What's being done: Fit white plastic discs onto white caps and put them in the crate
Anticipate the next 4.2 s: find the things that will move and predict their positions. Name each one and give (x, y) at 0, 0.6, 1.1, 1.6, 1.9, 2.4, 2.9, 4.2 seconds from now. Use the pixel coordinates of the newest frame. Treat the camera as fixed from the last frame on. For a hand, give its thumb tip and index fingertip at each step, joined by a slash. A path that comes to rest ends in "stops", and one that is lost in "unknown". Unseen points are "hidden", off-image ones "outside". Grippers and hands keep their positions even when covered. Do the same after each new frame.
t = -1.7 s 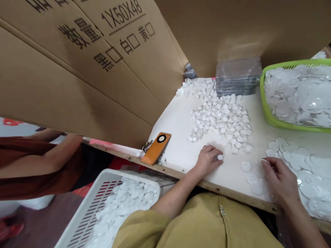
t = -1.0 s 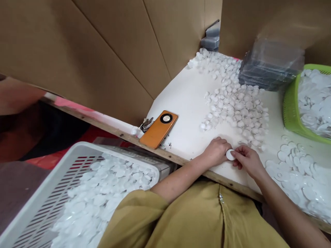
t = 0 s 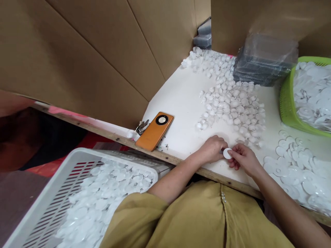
white plastic disc: hidden hidden hidden hidden hidden (268, 154) (229, 149) hidden
left hand: (229, 156)/(226, 153) (229, 157)/(226, 150) (223, 155)/(219, 153) unknown
right hand: (227, 151)/(233, 153) (227, 151)/(233, 152) (247, 146)/(249, 149) (271, 146)/(268, 142) (273, 149)/(269, 147) (268, 155)/(267, 153) (228, 148)/(234, 150) (283, 143)/(282, 142)

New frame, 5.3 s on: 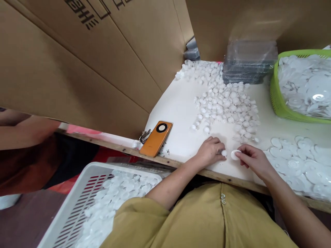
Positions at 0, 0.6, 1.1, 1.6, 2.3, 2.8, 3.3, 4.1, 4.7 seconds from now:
white plastic disc: (236, 154) (224, 153) (222, 154) (225, 154) (224, 151) (214, 156) hidden hidden hidden
white plastic disc: hidden hidden hidden hidden hidden hidden hidden (254, 155) (229, 153)
left hand: (226, 160)/(224, 152) (225, 161)/(223, 152) (223, 155)/(222, 153) (223, 157)/(222, 153) (226, 158)/(222, 149) (212, 158)/(212, 153) (126, 178)/(123, 176) (228, 155)/(233, 148) (232, 156)/(229, 152)
right hand: (234, 152)/(237, 155) (221, 152)/(229, 152) (219, 152)/(227, 153) (223, 153)/(231, 154) (222, 152)/(227, 149) (249, 146)/(251, 147) (244, 144)/(245, 142) (256, 155)/(256, 153) (228, 151)/(233, 152)

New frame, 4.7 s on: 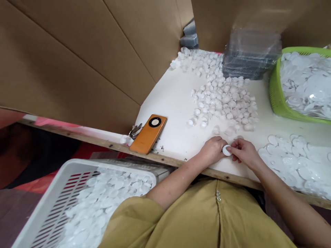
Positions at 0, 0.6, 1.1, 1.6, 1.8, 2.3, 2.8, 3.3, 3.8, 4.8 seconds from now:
white plastic disc: (227, 150) (226, 149) (169, 161) hidden hidden hidden hidden hidden hidden hidden
white plastic disc: hidden hidden hidden (268, 137) (258, 149) (224, 149) (220, 147) (218, 150) hidden hidden
left hand: (229, 153)/(226, 150) (227, 154)/(225, 149) (171, 165)/(171, 161) (199, 135)/(198, 138) (218, 131)/(214, 131) (221, 151)/(220, 146) (221, 155)/(219, 149) (218, 153)/(220, 150) (123, 181)/(123, 173) (220, 150)/(225, 142)
right hand: (226, 148)/(231, 149) (225, 149)/(230, 148) (270, 139)/(273, 135) (267, 137)/(270, 135) (259, 146)/(259, 144) (223, 147)/(228, 149) (217, 147)/(224, 147) (223, 145)/(229, 146) (278, 138)/(275, 140) (247, 151)/(246, 149)

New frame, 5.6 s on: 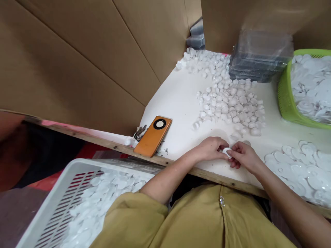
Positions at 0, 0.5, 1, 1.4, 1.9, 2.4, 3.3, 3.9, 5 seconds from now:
white plastic disc: hidden hidden hidden hidden hidden hidden (241, 159) (224, 151) hidden
right hand: (226, 151)/(232, 152) (225, 151)/(232, 152) (227, 151)/(235, 153) (227, 153)/(233, 153) (230, 152)/(235, 153) (283, 148)/(286, 148) (242, 160)/(243, 160) (224, 151)/(229, 151) (284, 151)/(293, 149)

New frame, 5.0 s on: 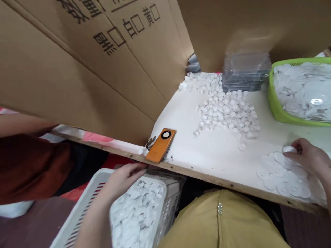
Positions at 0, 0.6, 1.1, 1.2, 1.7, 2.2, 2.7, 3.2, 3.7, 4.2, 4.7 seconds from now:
white plastic disc: (290, 149) (271, 156) (232, 156) (231, 157) (230, 154) hidden hidden hidden hidden hidden hidden
white plastic disc: hidden hidden hidden hidden hidden hidden (277, 158) (247, 153) (229, 153) (228, 151) hidden
left hand: (148, 170)/(147, 169) (206, 146)/(208, 139) (234, 161)/(231, 156) (234, 162)/(231, 157) (233, 159)/(232, 154) (141, 190)/(142, 186) (247, 143)/(239, 142) (230, 157)/(228, 151) (232, 157)/(227, 153) (230, 156)/(227, 152) (143, 192)/(145, 186)
right hand: (283, 152)/(292, 149) (272, 155)/(273, 154) (230, 154)/(237, 157) (228, 155)/(236, 157) (229, 155)/(235, 154) (274, 158)/(277, 155) (278, 158)/(281, 159) (246, 151)/(249, 153) (227, 151)/(233, 152) (226, 151)/(231, 150) (272, 156)/(276, 152)

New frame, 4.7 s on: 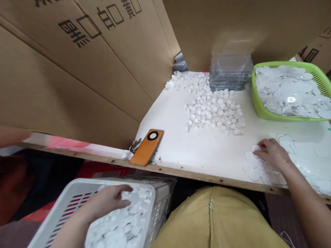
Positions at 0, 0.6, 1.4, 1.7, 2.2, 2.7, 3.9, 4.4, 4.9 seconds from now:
white plastic disc: (257, 148) (246, 149) (219, 150) (219, 151) (220, 150) (224, 148) (219, 147) (195, 152) hidden
left hand: (128, 200)/(131, 193) (225, 135)/(228, 133) (221, 154)/(220, 150) (221, 154)/(220, 152) (218, 153)/(221, 152) (216, 153)/(222, 150) (222, 153)/(222, 149) (196, 154)/(196, 152) unknown
right hand: (257, 150)/(260, 146) (247, 148)/(247, 147) (217, 149)/(224, 149) (216, 149)/(224, 150) (218, 149)/(225, 150) (221, 147)/(229, 148) (217, 150)/(223, 148) (248, 130)/(247, 129) (254, 137)/(253, 133)

